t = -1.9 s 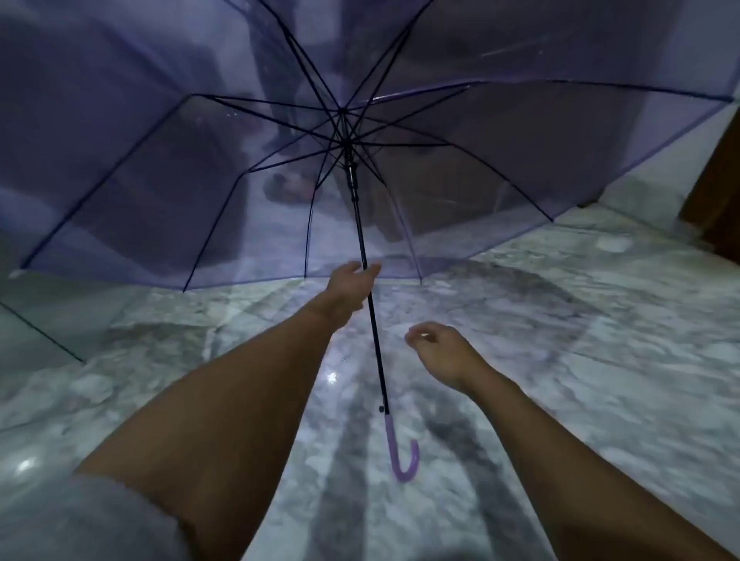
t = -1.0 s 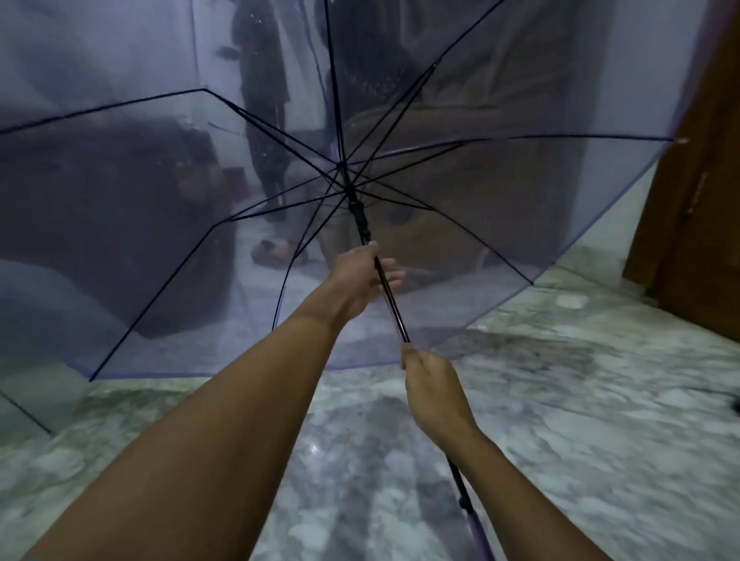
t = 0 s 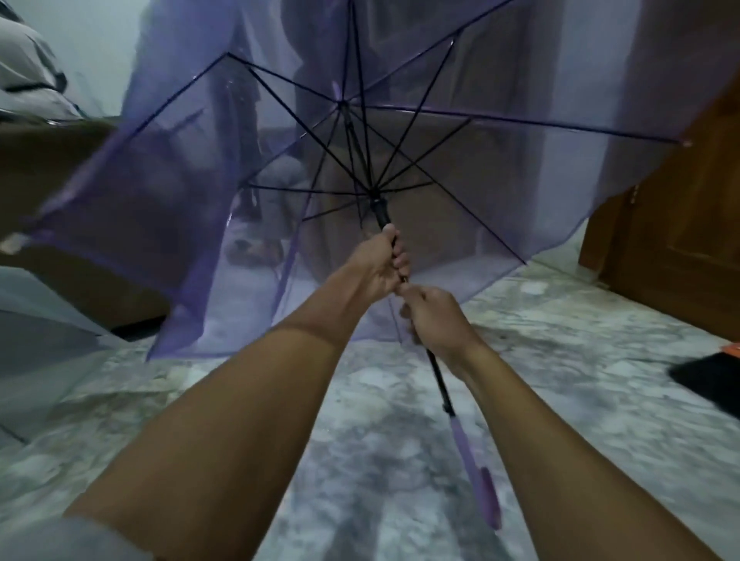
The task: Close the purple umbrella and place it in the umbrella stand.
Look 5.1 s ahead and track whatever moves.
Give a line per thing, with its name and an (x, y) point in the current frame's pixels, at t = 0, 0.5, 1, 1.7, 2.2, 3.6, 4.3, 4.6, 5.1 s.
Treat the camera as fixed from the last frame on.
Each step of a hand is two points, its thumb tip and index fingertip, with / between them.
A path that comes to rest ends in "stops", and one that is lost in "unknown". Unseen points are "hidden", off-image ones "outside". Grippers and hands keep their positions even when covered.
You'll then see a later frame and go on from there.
purple translucent umbrella: (377, 197) (372, 200) (370, 196) (413, 157) (460, 185) (441, 202) outside outside hidden
left hand: (390, 230)/(396, 242) (396, 243)/(404, 255) (381, 240)/(386, 249) (428, 220)/(440, 231) (483, 252)/(493, 262) (466, 173)/(455, 218) outside outside unknown
right hand: (404, 288)/(402, 308) (411, 276)/(409, 300) (378, 324)/(381, 337) (455, 310)/(467, 345) (487, 269)/(470, 290) (516, 278)/(510, 319) outside unknown

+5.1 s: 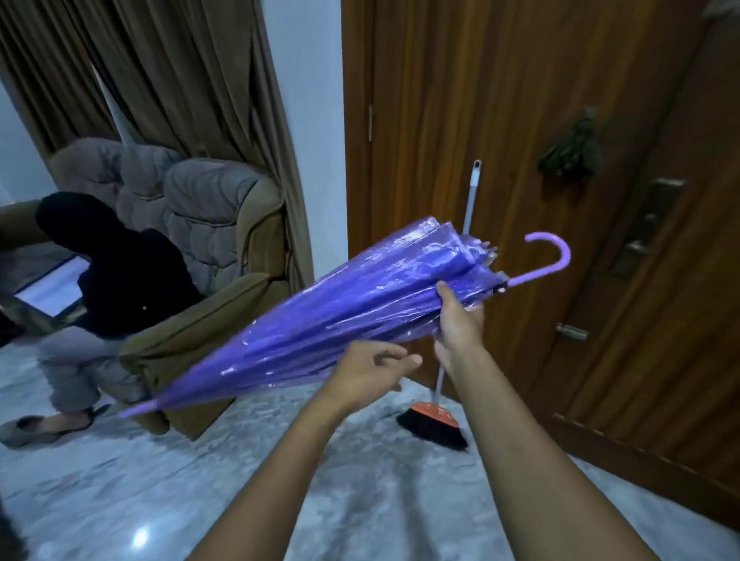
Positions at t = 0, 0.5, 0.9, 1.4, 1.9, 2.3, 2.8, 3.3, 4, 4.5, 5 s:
purple translucent umbrella: (358, 307) (403, 318) (429, 305) (491, 321) (483, 339) (460, 333) (454, 361) (430, 352) (447, 350) (448, 364) (440, 368)
left hand: (423, 352)/(416, 354) (420, 348)/(392, 284) (455, 300)/(443, 278) (491, 254)/(453, 247) (498, 233)/(482, 245) (443, 243)/(427, 235) (502, 315)/(475, 264) (448, 284)/(444, 252) (439, 280)/(429, 234) (505, 337)/(481, 257) (468, 308)/(464, 286)
right hand: (434, 287)/(451, 277) (447, 253)/(468, 240) (519, 282)/(565, 271) (515, 278)/(504, 264) (510, 267)/(494, 295) (512, 260)/(484, 261) (488, 265)/(469, 294) (494, 274)/(481, 292) (495, 246)/(481, 280) (486, 264)/(479, 300) (491, 280)/(485, 292)

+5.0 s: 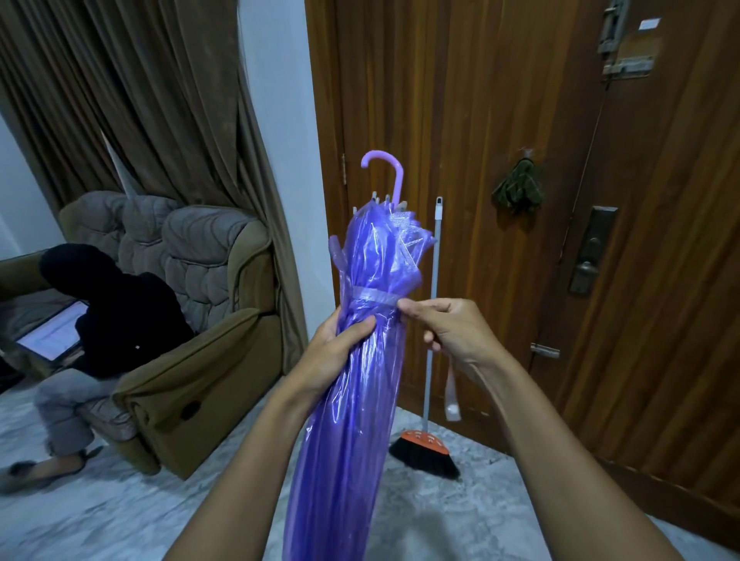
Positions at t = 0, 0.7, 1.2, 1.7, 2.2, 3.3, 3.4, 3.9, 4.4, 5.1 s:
purple translucent umbrella: (361, 376) (387, 348) (384, 362) (391, 359) (395, 358) (408, 349) (410, 349) (409, 354) (426, 353) (415, 357)
left hand: (378, 324)/(382, 307) (393, 302)/(394, 277) (409, 321)/(400, 290) (413, 325)/(415, 300) (430, 327)/(420, 289) (412, 314)/(404, 289) (432, 329)/(418, 293) (427, 325)/(428, 301) (435, 320)/(422, 294) (438, 338)/(430, 300)
right hand: (400, 301)/(399, 311) (420, 289)/(415, 297) (423, 302)/(410, 305) (422, 296)/(417, 298) (430, 289)/(427, 298) (426, 291)/(428, 296) (429, 287)/(430, 292) (446, 301)/(432, 298) (450, 290)/(450, 297) (450, 304)/(445, 304)

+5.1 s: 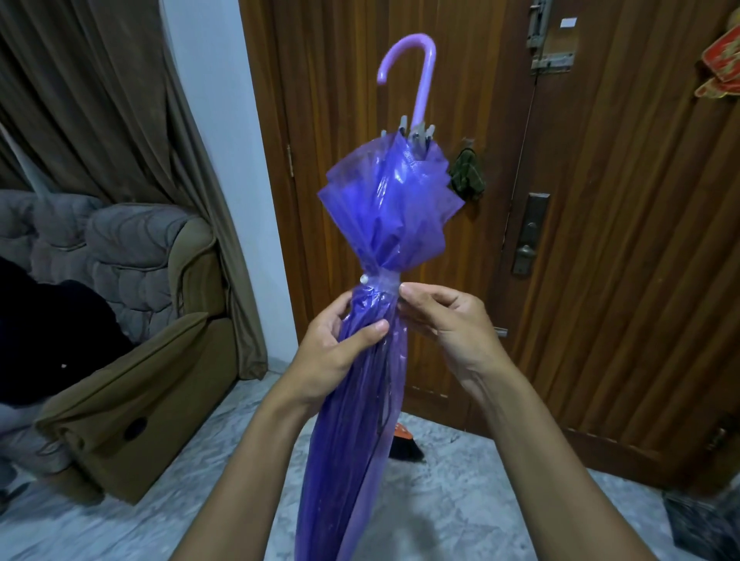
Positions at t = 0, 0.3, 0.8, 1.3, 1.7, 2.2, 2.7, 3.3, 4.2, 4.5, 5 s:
purple translucent umbrella: (370, 347) (382, 354) (377, 337) (380, 345) (393, 333) (367, 340) (379, 355) (376, 353) (380, 355) (385, 355) (392, 352)
left hand: (391, 326)/(382, 288) (401, 320)/(380, 294) (414, 339)/(387, 290) (393, 340)/(393, 306) (389, 315)/(388, 283) (388, 323)/(373, 284) (394, 331)/(408, 312) (409, 304)/(395, 276) (414, 306)/(403, 271) (420, 309)/(414, 278) (428, 308)/(427, 285)
right hand: (401, 291)/(396, 291) (405, 288)/(406, 293) (396, 282)/(400, 285) (410, 298)/(411, 298) (400, 282)/(411, 288) (392, 288)/(394, 291) (413, 297)/(404, 297) (417, 289)/(410, 286) (422, 297)/(421, 295) (426, 299)/(409, 287) (435, 295)/(417, 276)

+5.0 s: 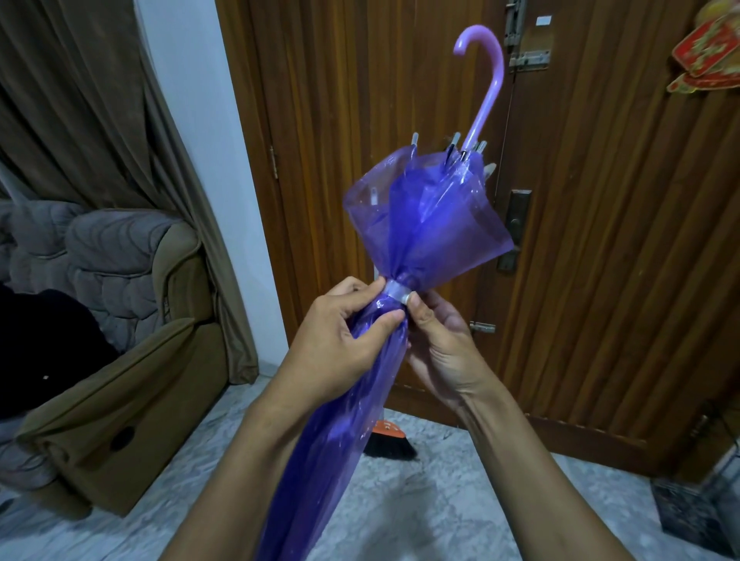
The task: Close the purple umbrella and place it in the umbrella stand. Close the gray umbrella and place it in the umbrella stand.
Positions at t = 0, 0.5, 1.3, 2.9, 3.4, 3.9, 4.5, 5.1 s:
purple translucent umbrella: (368, 353) (375, 350) (598, 408) outside outside outside outside outside
left hand: (402, 308)/(402, 284) (390, 296)/(414, 289) (572, 363)/(580, 352) outside outside outside outside (738, 322)/outside
right hand: (407, 295)/(391, 276) (400, 293)/(400, 281) (590, 366)/(591, 353) outside outside outside outside outside

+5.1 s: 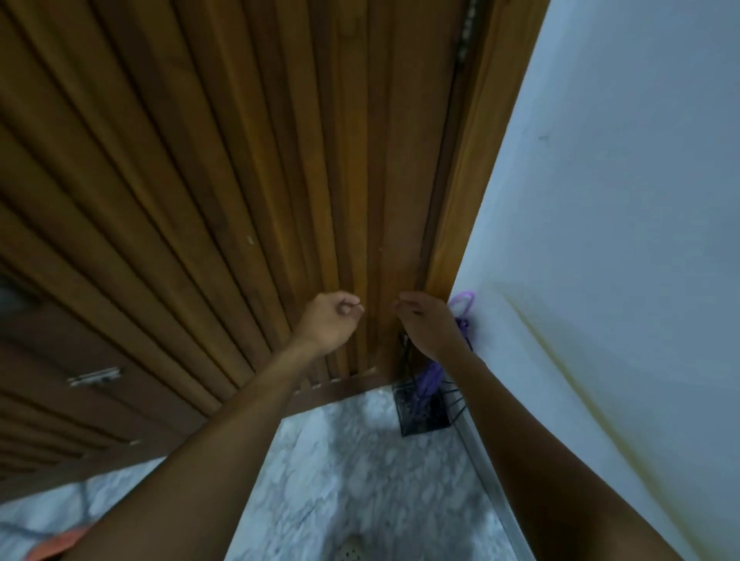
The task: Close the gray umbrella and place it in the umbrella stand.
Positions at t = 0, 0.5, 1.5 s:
left hand: (359, 310)/(362, 312) outside unknown
right hand: (406, 307)/(401, 299) outside/(224, 538) unknown

